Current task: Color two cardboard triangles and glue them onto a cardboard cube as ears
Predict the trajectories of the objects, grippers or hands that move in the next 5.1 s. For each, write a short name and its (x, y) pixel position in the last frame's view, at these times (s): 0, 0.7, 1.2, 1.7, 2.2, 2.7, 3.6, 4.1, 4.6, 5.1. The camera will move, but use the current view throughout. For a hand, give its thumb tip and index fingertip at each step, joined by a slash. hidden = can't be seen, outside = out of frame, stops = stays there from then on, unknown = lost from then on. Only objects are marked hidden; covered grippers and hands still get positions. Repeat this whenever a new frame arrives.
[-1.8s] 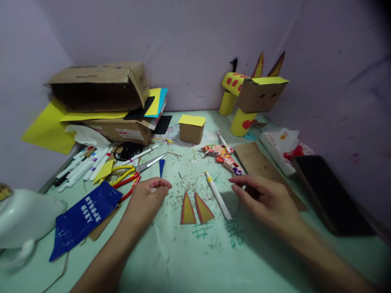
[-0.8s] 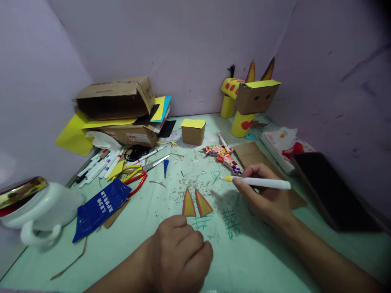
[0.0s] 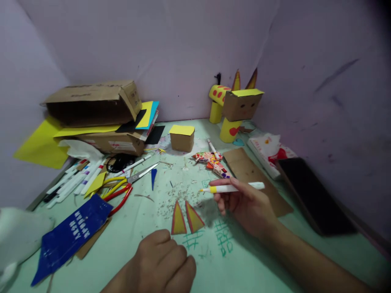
white marker with yellow tip: (235, 188) (243, 195) (237, 206) (230, 216) (231, 215) (222, 210) (224, 212) (222, 209) (224, 211) (230, 211)
left hand: (187, 263)/(190, 271) (185, 263)/(197, 269) (175, 224)/(185, 221) (188, 228)/(181, 204) (191, 228)/(186, 210) (189, 227)/(188, 209) (190, 229)/(186, 205) (190, 229)/(187, 206) (189, 231)/(186, 204) (189, 230)/(186, 207)
right hand: (229, 179)/(213, 186) (222, 185)/(227, 197) (216, 204)/(217, 213) (212, 217)/(212, 223) (214, 215)/(214, 221) (205, 210)/(204, 213) (206, 212)/(209, 223) (206, 210)/(204, 215) (208, 212)/(206, 217) (211, 212)/(214, 224)

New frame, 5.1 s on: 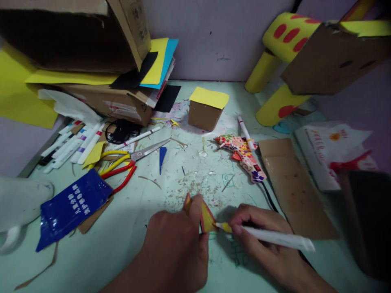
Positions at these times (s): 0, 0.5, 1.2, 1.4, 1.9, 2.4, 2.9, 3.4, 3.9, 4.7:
white marker with yellow tip: (265, 235) (271, 231) (238, 228) (231, 230) (231, 240) (234, 238) (230, 237) (229, 233) (231, 240) (229, 242)
left hand: (199, 232)/(197, 199) (164, 194)/(169, 183) (182, 227)/(187, 192) (183, 225)/(188, 195) (182, 228)/(188, 195) (184, 229)/(189, 194) (183, 231)/(188, 198) (183, 231)/(189, 198) (184, 232)/(189, 194) (183, 232)/(190, 194)
right hand: (232, 223)/(234, 236) (236, 216)/(236, 226) (211, 214)/(208, 216) (205, 217)/(202, 218) (203, 229)/(200, 235) (206, 225)/(204, 233) (204, 225)/(200, 225) (205, 223)/(200, 220) (205, 226)/(199, 225) (205, 229)/(198, 231)

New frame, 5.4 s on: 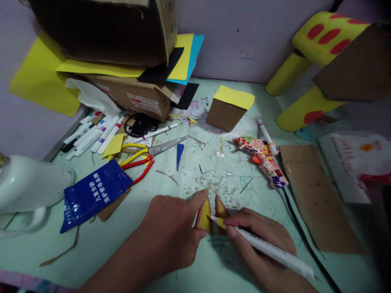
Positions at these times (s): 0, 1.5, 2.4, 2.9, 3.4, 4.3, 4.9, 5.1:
white marker with yellow tip: (260, 244) (293, 225) (339, 186) (251, 98) (260, 163) (261, 156) (260, 162) (267, 163)
cardboard cube with yellow top: (230, 108) (230, 108) (230, 108) (228, 101) (226, 161) (227, 159) (224, 158) (229, 155)
left hand: (201, 231)/(207, 191) (201, 227)/(200, 182) (184, 175)/(184, 161) (225, 83)/(222, 90) (222, 164)/(207, 151) (234, 164)/(215, 136) (224, 178)/(215, 139) (230, 178)/(209, 133)
right hand: (228, 227)/(223, 228) (256, 207)/(252, 195) (317, 166)/(302, 156) (230, 116)/(249, 87) (236, 181)/(252, 148) (233, 169)/(247, 140) (235, 177)/(256, 146) (237, 180)/(262, 145)

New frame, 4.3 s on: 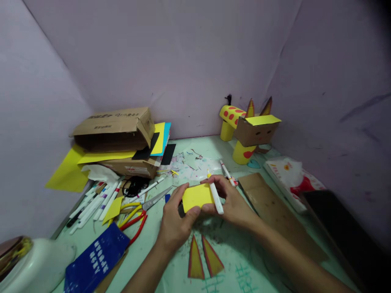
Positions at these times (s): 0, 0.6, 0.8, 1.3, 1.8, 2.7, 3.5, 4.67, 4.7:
white marker with yellow tip: (215, 195) (217, 199) (219, 199) (219, 200) (220, 201) (216, 203) (221, 208) (228, 211) (228, 212)
cardboard cube with yellow top: (198, 201) (197, 200) (198, 198) (197, 199) (198, 198) (197, 207) (195, 207) (176, 188) (177, 188)
left hand: (198, 204)/(188, 185) (198, 217)/(189, 188) (196, 216)/(184, 184) (202, 224)/(192, 192) (199, 220)/(187, 186) (197, 227)/(184, 188) (185, 209)/(188, 199) (164, 192)/(171, 182) (164, 193)/(172, 182)
right hand: (200, 209)/(206, 184) (205, 214)/(213, 187) (203, 216)/(214, 186) (203, 216)/(213, 188) (205, 217)/(214, 188) (202, 223)/(211, 193) (206, 210)/(213, 196) (208, 207)/(211, 201) (208, 208)/(211, 201)

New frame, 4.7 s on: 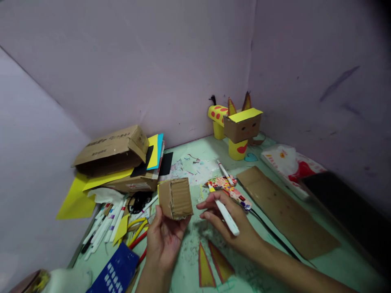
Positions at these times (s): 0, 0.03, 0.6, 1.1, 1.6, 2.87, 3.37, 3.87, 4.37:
white marker with yellow tip: (225, 214) (225, 214) (228, 224) (232, 234) (249, 209) (219, 209) (214, 201) (213, 199) (212, 197)
cardboard cube with yellow top: (175, 199) (176, 198) (188, 202) (188, 202) (176, 198) (199, 213) stops
left hand: (164, 205)/(169, 194) (164, 205)/(170, 193) (179, 215)/(183, 201) (180, 215)/(180, 202) (166, 211)/(168, 196) (194, 228)/(178, 196) (172, 202)/(180, 190) (170, 204)/(175, 193) (174, 201)/(179, 192)

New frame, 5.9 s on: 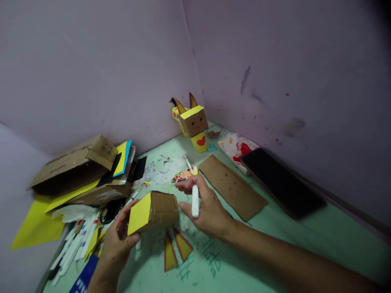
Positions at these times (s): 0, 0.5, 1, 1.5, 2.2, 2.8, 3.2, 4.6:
white marker with yellow tip: (195, 196) (190, 202) (188, 203) (211, 181) (209, 182) (199, 170) (190, 186) (187, 242)
cardboard cube with yellow top: (154, 212) (167, 214) stops
yellow cardboard triangle with red edges: (170, 254) (170, 254) (170, 254) (166, 261) (146, 246) (114, 250) stops
white marker cap: (138, 244) (138, 244) (138, 244) (138, 244) (138, 244) (138, 244) (129, 236) hidden
left hand: (141, 232)/(137, 202) (163, 230)/(152, 204) (157, 235)/(144, 202) (168, 250)/(164, 244) (157, 254)/(163, 245) (118, 234)/(124, 236) (130, 237)/(134, 243) unknown
right hand: (179, 207)/(185, 192) (177, 229)/(183, 196) (176, 226)/(182, 199) (190, 180)/(203, 176) (203, 188)/(196, 182) (196, 160)/(189, 174) (181, 182)/(186, 193) (162, 268)/(162, 273)

